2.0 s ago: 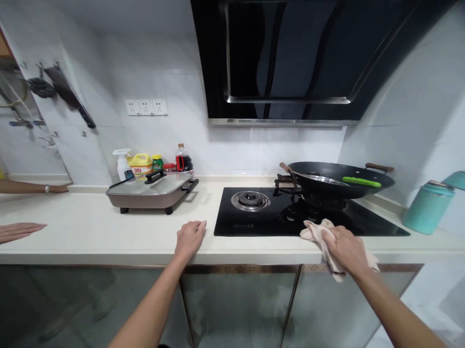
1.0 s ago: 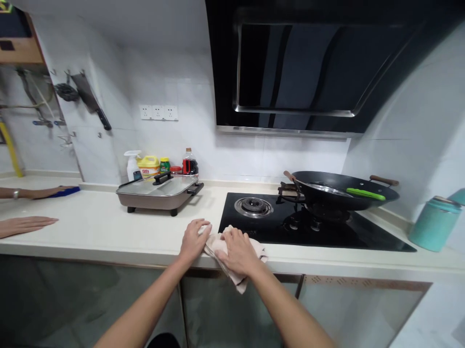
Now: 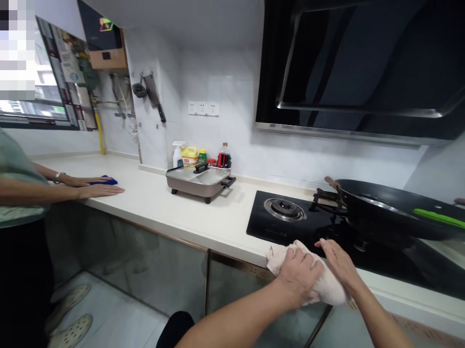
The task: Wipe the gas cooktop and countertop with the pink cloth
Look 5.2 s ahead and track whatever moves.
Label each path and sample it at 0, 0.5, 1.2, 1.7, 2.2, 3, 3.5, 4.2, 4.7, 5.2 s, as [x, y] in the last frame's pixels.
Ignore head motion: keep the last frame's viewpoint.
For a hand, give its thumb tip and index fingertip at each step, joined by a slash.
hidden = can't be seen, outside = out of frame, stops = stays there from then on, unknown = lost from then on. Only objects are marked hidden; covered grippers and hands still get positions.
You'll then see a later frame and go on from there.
pink cloth: [305, 275] [228, 252] [184, 236] [223, 243] [176, 225] [219, 227] [224, 212] [230, 226] [236, 240] [253, 247]
left hand: [319, 294]/[321, 268] [232, 265]/[238, 241] [191, 241]/[191, 220] [244, 237]/[236, 222] [193, 212]/[186, 212] [234, 223]/[232, 214] [236, 206]/[232, 201] unknown
right hand: [322, 242]/[315, 250] [313, 252]/[313, 250] [310, 253]/[310, 248] stops

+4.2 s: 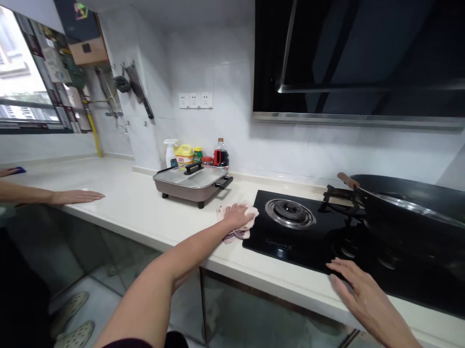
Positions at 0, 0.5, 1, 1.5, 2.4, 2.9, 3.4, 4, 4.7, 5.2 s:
pink cloth: [224, 235] [230, 255] [249, 265] [306, 280] [251, 231] [257, 201] [306, 201] [323, 223] [273, 233] [273, 243]
right hand: [331, 278]/[325, 268] [330, 277]/[323, 266] [335, 272]/[326, 267] [344, 267]/[334, 269] [331, 278]/[330, 270] [325, 287]/[325, 271] unknown

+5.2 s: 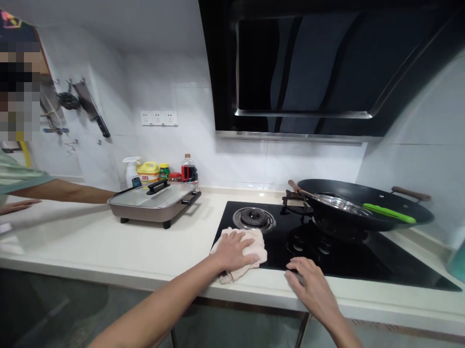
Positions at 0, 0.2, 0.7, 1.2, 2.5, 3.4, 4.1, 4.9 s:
pink cloth: [240, 252] [250, 252] [278, 232] [302, 227] [287, 222] [262, 260] [245, 254] [298, 280]
left hand: [259, 257]/[254, 240] [270, 254]/[268, 242] [295, 232]/[293, 224] [321, 227]/[317, 227] [307, 226]/[301, 216] [278, 255]/[274, 235] [202, 252]/[202, 251] [195, 254]/[195, 249]
right hand: [290, 272]/[287, 270] [328, 265]/[324, 265] [362, 273]/[361, 273] [364, 271]/[362, 270] [367, 272]/[363, 270] [318, 254]/[315, 249] [230, 249]/[234, 239] [290, 264]/[292, 260]

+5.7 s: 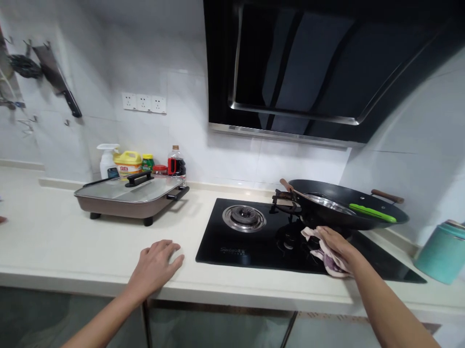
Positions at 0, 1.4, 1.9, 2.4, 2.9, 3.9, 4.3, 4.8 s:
pink cloth: hidden [303, 234] [307, 238] [316, 263] [320, 275] [333, 248] [283, 221] [268, 227]

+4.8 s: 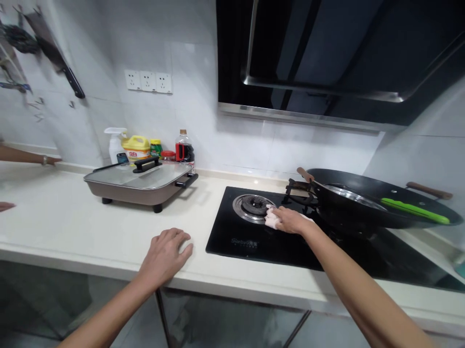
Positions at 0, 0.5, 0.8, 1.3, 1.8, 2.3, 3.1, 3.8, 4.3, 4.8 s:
pink cloth: [280, 218] [237, 248] [250, 249] [367, 293] [343, 286] [319, 279] [227, 284] [244, 280] [260, 287] [141, 268]
left hand: [189, 245]/[189, 242] [187, 243]/[188, 242] [186, 243]/[187, 241] [187, 243]/[188, 240] [188, 243]/[188, 240] [189, 242]/[190, 240] [230, 290]/[232, 253] [264, 322]/[258, 272] [271, 324]/[268, 274] [119, 296]/[144, 247]
right hand: [278, 225]/[270, 213] [223, 258]/[222, 242] [239, 255]/[242, 235] [361, 283]/[366, 286] unknown

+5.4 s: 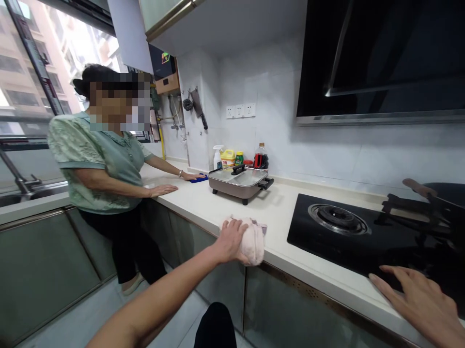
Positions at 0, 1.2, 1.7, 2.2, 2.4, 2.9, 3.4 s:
pink cloth: [247, 241] [227, 231] [226, 233] [228, 231] [239, 236] [265, 250] [317, 274]
left hand: [248, 262]/[247, 227] [218, 246]/[226, 221] [222, 258]/[227, 221] [226, 247]/[228, 222] [238, 254]/[239, 227] [269, 274]/[270, 241] [327, 306]/[326, 264]

